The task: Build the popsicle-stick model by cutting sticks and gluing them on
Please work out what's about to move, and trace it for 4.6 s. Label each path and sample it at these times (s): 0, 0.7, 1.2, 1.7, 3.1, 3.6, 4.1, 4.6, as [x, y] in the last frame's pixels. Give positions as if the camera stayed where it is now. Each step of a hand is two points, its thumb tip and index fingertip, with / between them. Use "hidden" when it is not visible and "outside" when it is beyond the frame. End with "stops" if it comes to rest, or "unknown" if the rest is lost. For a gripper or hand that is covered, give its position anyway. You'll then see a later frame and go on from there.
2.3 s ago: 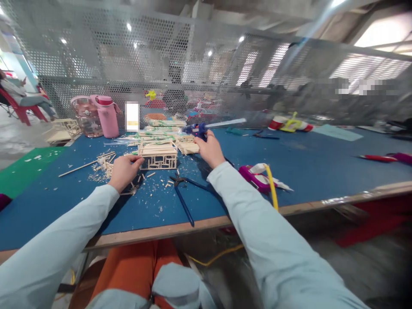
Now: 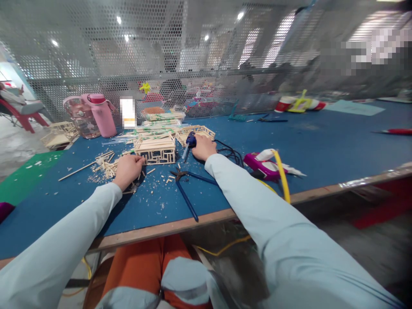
wooden stick lattice model: [156, 150] [156, 150] [156, 150] [155, 147] [148, 138] [149, 139] [153, 140] [154, 145]
left hand: [143, 159]/[143, 161] [129, 152]/[127, 149] [133, 157]/[131, 154] [137, 157]/[139, 159] [125, 143]/[121, 128] [126, 145]/[123, 128] [129, 157]/[126, 142] [129, 162]/[134, 162]
right hand: [194, 148]/[194, 137] [196, 143]/[196, 130] [193, 139]/[188, 130] [170, 143]/[169, 145] [169, 138]/[173, 143] [171, 139]/[173, 144] [173, 140]/[175, 145] [168, 139]/[170, 142]

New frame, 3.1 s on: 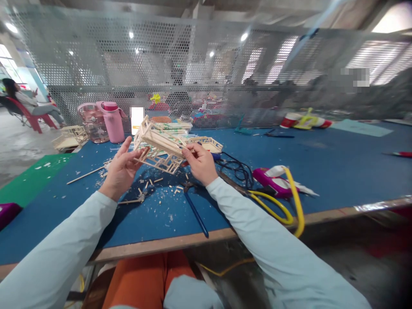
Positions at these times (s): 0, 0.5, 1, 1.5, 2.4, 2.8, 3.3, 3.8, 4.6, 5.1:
wooden stick lattice model: [160, 148] [160, 148] [163, 150] [163, 154] [164, 150] [162, 152] [162, 155] stops
left hand: [136, 151]/[133, 136] [138, 153]/[135, 136] [138, 165]/[137, 150] [137, 169]/[142, 169] [141, 155]/[139, 154] [138, 149]/[144, 150] [137, 153]/[138, 157] [148, 168]/[148, 167] stops
right hand: [181, 149]/[183, 154] [182, 150]/[183, 154] [183, 150]/[185, 155] [177, 149]/[179, 152] [180, 145]/[183, 149] [178, 148]/[182, 151] [178, 150]/[181, 153] [177, 149]/[174, 145] [179, 154]/[173, 148] [179, 155]/[173, 148]

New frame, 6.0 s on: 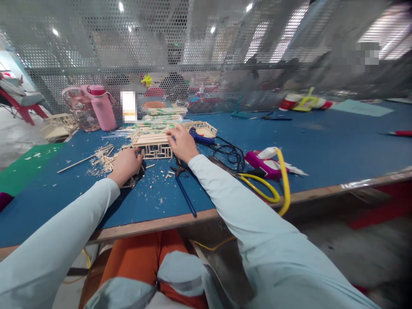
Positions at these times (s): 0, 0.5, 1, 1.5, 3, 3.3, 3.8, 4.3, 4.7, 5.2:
left hand: [139, 154]/[140, 153] [141, 156]/[141, 156] [141, 156]/[141, 157] [140, 156]/[140, 156] [141, 156]/[142, 159] [132, 154]/[132, 149] [137, 158]/[134, 142] [137, 157]/[135, 142] [141, 160]/[136, 142] [135, 156]/[134, 145]
right hand: [169, 137]/[165, 136] [169, 137]/[165, 136] [169, 137]/[165, 136] [169, 137]/[165, 136] [147, 151]/[143, 152] [147, 152]/[141, 151] [146, 152]/[141, 152] [146, 152]/[141, 151] [162, 131]/[160, 127] [163, 130]/[167, 136]

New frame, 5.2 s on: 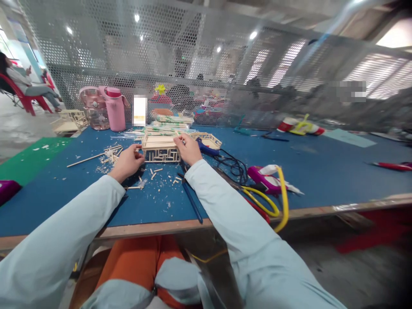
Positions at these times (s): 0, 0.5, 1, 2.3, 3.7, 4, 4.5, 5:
wooden stick lattice model: [162, 147] [170, 130] [163, 131] [164, 133] [166, 132] [168, 138] [161, 150] [161, 150]
left hand: [144, 159]/[143, 148] [147, 138]/[146, 138] [133, 125]/[146, 128] [149, 143]/[140, 127] [150, 148]/[142, 128] [135, 153]/[135, 138] [137, 149]/[137, 147] [129, 150]/[130, 141]
right hand: [174, 137]/[177, 143] [195, 118]/[194, 128] [189, 121]/[187, 132] [187, 122]/[187, 133] [189, 122]/[188, 131] [184, 128]/[186, 135] [173, 138]/[176, 144] [180, 134]/[183, 132]

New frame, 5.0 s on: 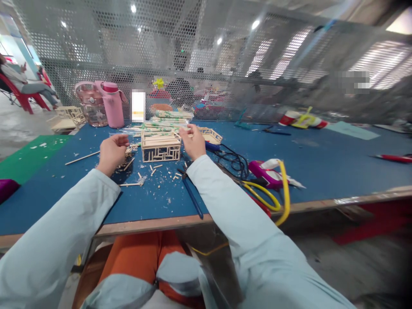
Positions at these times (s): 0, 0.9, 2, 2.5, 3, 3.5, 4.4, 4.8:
short wooden stick piece: hidden hidden [135, 163] [143, 164] [151, 166] [151, 152] stops
left hand: [128, 146]/[129, 137] [136, 148]/[136, 148] [131, 165]/[127, 167] [134, 162]/[139, 166] [145, 165]/[148, 166] [142, 156]/[141, 154] stops
right hand: [180, 129]/[183, 127] [158, 155]/[154, 155] [163, 151]/[165, 154] [163, 147]/[167, 156] [155, 166]/[155, 170] [160, 153]/[159, 153] stops

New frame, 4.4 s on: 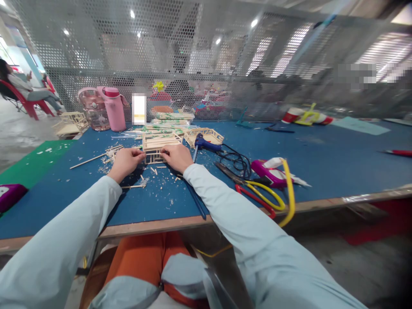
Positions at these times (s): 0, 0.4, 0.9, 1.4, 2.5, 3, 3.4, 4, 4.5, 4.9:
blue-handled cutting pliers: [196, 198] [196, 198] [196, 198] [196, 198] [212, 172] [221, 168] [191, 169] [191, 173] stops
short wooden stick piece: [153, 153] [152, 153] [153, 152] [157, 152] [196, 193] [193, 178] [172, 157] [172, 162] stops
left hand: [145, 155]/[144, 157] [145, 155]/[144, 157] [145, 153]/[145, 149] [155, 155]/[152, 159] [196, 197]/[193, 203] [189, 181]/[188, 188] [173, 157]/[173, 162] [180, 166]/[175, 173] [181, 164]/[174, 174] [180, 166]/[173, 177]
right hand: [161, 154]/[160, 154] [161, 153]/[160, 154] [161, 155]/[161, 155] [160, 155]/[159, 157] [212, 175]/[206, 171] [206, 199]/[204, 154] [211, 196]/[188, 162] [201, 188]/[184, 166] [195, 183]/[186, 162] [196, 183]/[183, 169]

